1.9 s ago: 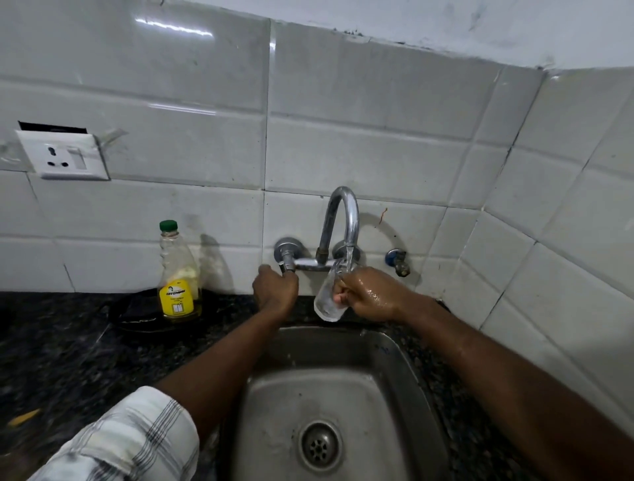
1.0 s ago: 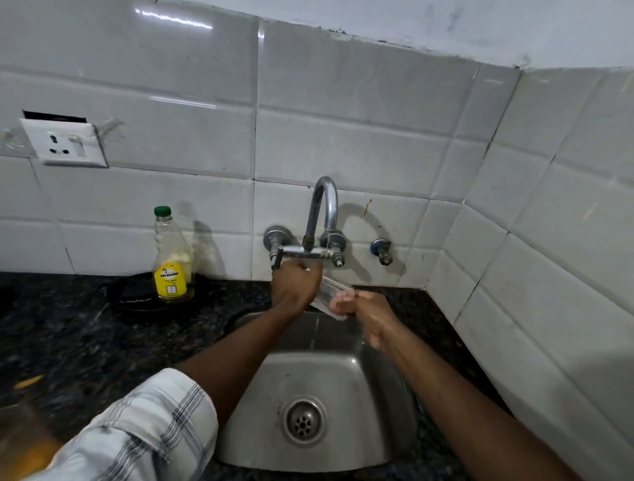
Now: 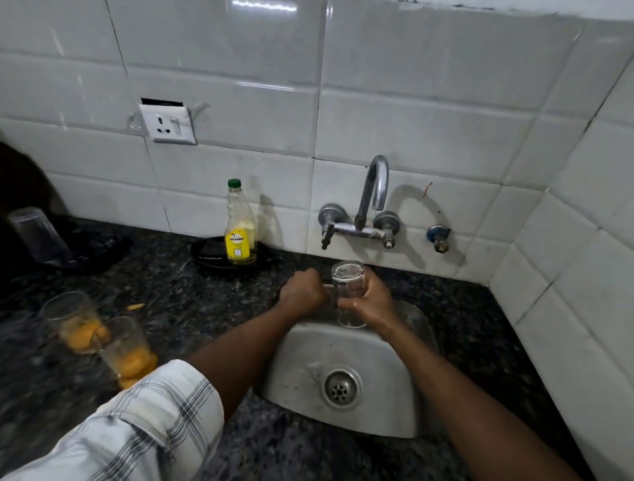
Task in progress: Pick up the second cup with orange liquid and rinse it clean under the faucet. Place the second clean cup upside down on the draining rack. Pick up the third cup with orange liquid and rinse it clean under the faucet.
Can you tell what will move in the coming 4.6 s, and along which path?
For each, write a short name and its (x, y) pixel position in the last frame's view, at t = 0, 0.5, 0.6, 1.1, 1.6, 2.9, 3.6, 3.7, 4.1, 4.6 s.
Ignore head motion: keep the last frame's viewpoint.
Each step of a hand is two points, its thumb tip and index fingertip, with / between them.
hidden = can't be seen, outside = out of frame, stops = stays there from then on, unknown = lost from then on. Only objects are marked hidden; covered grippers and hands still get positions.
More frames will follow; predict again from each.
clear drinking glass: (349, 293) (252, 256) (214, 243) (94, 213) (66, 213) (69, 221) (69, 221) (69, 221) (69, 221) hidden
clear drinking glass with orange residue: (76, 323) (76, 323) (76, 323) (76, 323) hidden (79, 324) (203, 263) (241, 263) (357, 266) (360, 261)
left hand: (324, 293)/(319, 291) (225, 265)/(221, 265) (183, 252)/(180, 253) (52, 256)/(47, 265) (60, 274)/(54, 264) (59, 306)/(46, 330) (200, 238)/(183, 245) (234, 240)/(218, 255) (343, 224)/(324, 232) (320, 220)/(322, 236)
right hand: (335, 308)/(344, 277) (233, 269)/(253, 241) (193, 256)/(217, 231) (79, 227)/(99, 204) (58, 229)/(69, 209) (91, 286)/(82, 287) (177, 270)/(196, 235) (217, 269)/(235, 238) (342, 262)/(362, 248) (341, 256)/(366, 239)

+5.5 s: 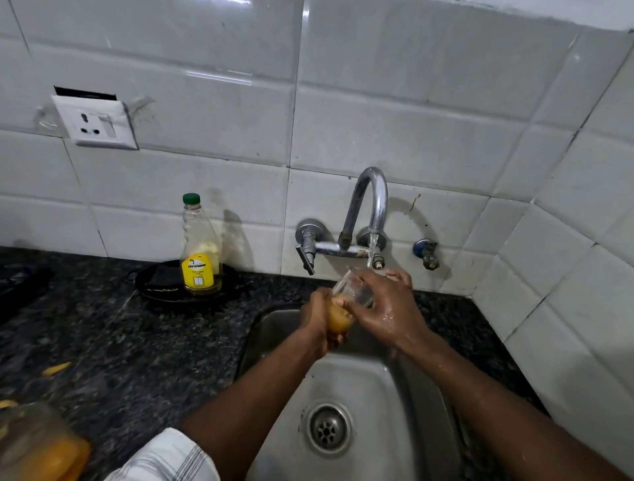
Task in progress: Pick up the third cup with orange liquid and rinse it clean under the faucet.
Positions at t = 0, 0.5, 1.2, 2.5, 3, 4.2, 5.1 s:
clear drinking glass with orange residue: (348, 301) (343, 301) (339, 304) (345, 284) (339, 293) (344, 293) (335, 295)
left hand: (326, 293)/(342, 308) (327, 285)/(337, 306) (329, 282)/(336, 304) (324, 264)/(330, 276) (324, 275)/(333, 294) (329, 261)/(327, 280) (325, 274)/(330, 298)
right hand: (339, 299)/(347, 283) (358, 317)/(331, 308) (344, 325)/(318, 311) (351, 303)/(331, 291) (364, 318)/(328, 303) (356, 317)/(325, 301) (360, 312)/(336, 308)

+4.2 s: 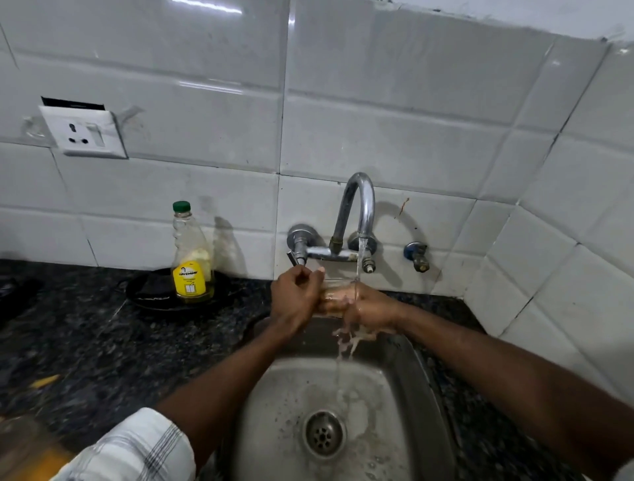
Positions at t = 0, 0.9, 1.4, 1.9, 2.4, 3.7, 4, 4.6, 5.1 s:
left hand: (320, 266)/(318, 284) (316, 279)/(321, 302) (315, 266)/(319, 283) (312, 272)/(318, 287) (314, 278)/(322, 296) (315, 279)/(323, 295) (313, 275)/(318, 291) (315, 270)/(322, 286) (309, 272)/(319, 290)
right hand: (348, 321)/(316, 305) (351, 315)/(328, 312) (335, 317)/(307, 306) (343, 318)/(313, 305) (349, 315)/(318, 304) (348, 317)/(325, 310) (340, 319)/(308, 303) (352, 317)/(320, 299) (347, 310)/(318, 304)

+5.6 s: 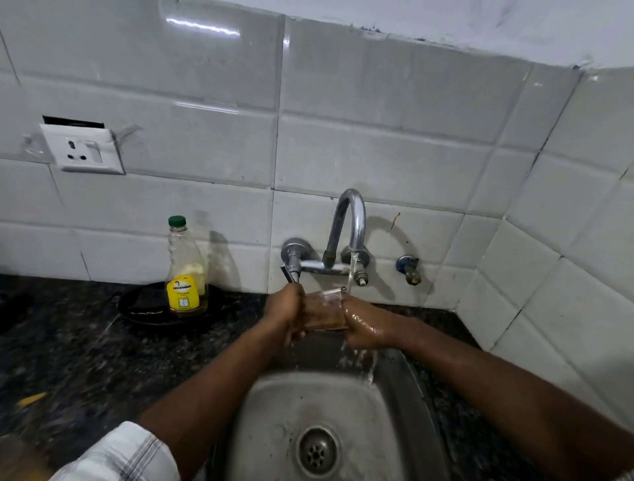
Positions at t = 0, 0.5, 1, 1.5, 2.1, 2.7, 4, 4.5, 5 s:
clear drinking glass with orange residue: (323, 309) (324, 306) (323, 311) (331, 308) (319, 311) (331, 303) (325, 305) (327, 294) (324, 307)
left hand: (300, 291)/(308, 301) (303, 287)/(313, 302) (312, 293)/(324, 310) (318, 280)/(315, 296) (314, 291)/(323, 307) (315, 282)/(319, 298) (312, 281)/(320, 302) (316, 276)/(316, 284) (314, 283)/(319, 303)
right hand: (338, 337)/(310, 325) (333, 275)/(328, 297) (334, 279)/(329, 299) (345, 279)/(332, 298) (325, 286)/(324, 303) (346, 265)/(332, 295) (337, 270)/(331, 293) (340, 264)/(331, 286) (334, 270)/(328, 298)

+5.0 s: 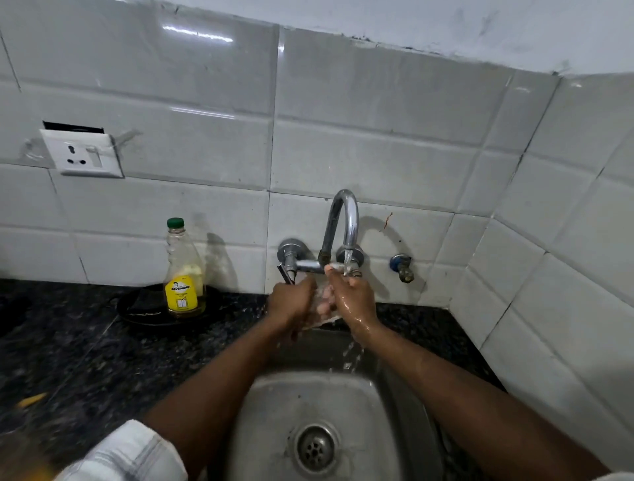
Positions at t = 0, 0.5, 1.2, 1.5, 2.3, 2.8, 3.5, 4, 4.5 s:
clear drinking glass with orange residue: (320, 303) (322, 293) (321, 296) (323, 296) (327, 300) (329, 303) (327, 292) (327, 299) (337, 292)
left hand: (309, 281)/(315, 300) (307, 268)/(311, 285) (307, 271)/(316, 289) (308, 274)/(315, 288) (323, 262)/(324, 283) (336, 284)/(332, 284) (335, 274)/(328, 279) (333, 271)/(326, 280) (322, 287)/(357, 306)
right hand: (328, 268)/(323, 295) (335, 260)/(327, 285) (334, 264)/(330, 285) (326, 269)/(324, 286) (318, 315)/(321, 273) (329, 334)/(317, 295) (322, 324)/(317, 293) (318, 320)/(323, 290) (316, 288)/(338, 272)

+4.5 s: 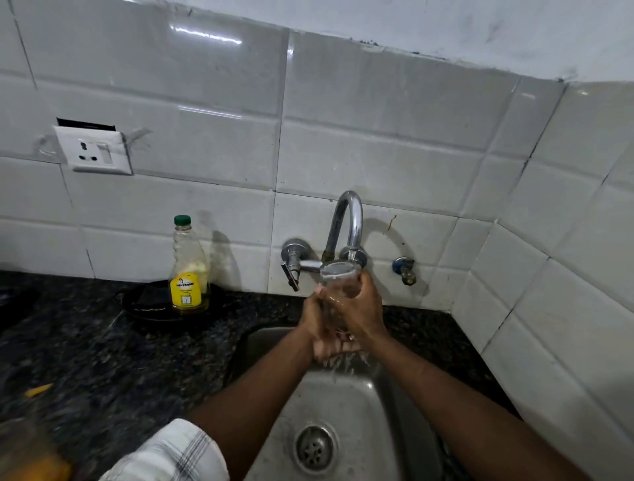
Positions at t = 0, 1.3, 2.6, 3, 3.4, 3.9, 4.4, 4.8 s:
clear drinking glass with orange residue: (340, 292) (341, 304) (350, 292) (341, 295) (348, 322) (318, 304) (332, 307) (330, 303)
left hand: (325, 286)/(359, 306) (339, 268)/(337, 286) (304, 289)/(313, 302) (329, 285)/(353, 301) (366, 287)/(356, 278) (309, 285)/(319, 306) (325, 290)/(337, 306) (321, 293)/(343, 313)
right hand: (319, 287)/(341, 272) (340, 320)/(339, 276) (327, 289)/(363, 267) (319, 284)/(349, 273) (360, 307)/(337, 314) (325, 279)/(322, 297) (329, 278)/(341, 297) (319, 276)/(337, 294)

